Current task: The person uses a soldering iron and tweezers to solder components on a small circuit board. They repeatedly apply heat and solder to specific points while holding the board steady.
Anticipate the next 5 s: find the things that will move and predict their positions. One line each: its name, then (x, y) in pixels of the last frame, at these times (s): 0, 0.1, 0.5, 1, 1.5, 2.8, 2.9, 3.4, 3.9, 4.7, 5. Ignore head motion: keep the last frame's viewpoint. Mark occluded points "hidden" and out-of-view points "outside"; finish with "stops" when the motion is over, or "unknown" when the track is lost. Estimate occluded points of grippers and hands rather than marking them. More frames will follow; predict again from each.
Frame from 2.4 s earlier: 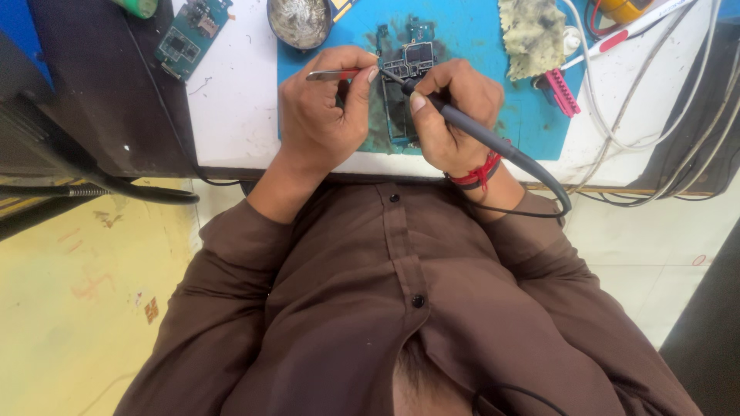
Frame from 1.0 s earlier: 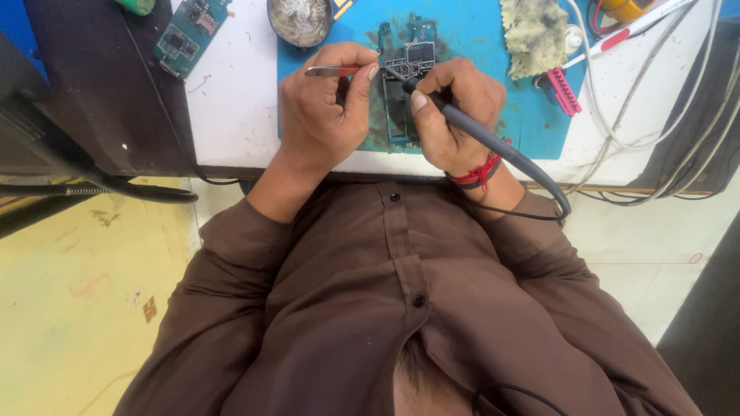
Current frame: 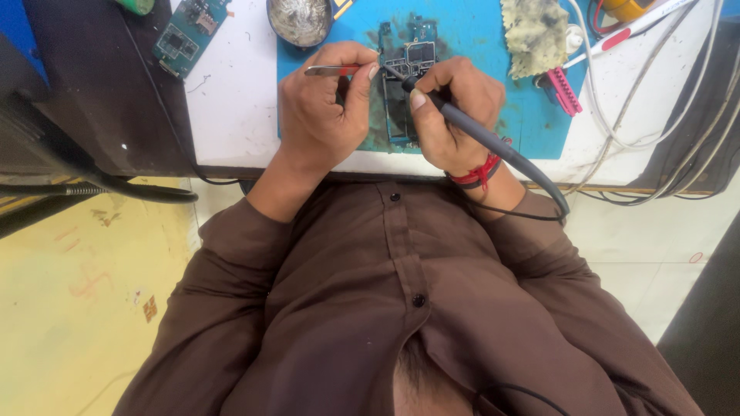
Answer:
dark gray soldering iron: (474, 128) (474, 128) (471, 137) stops

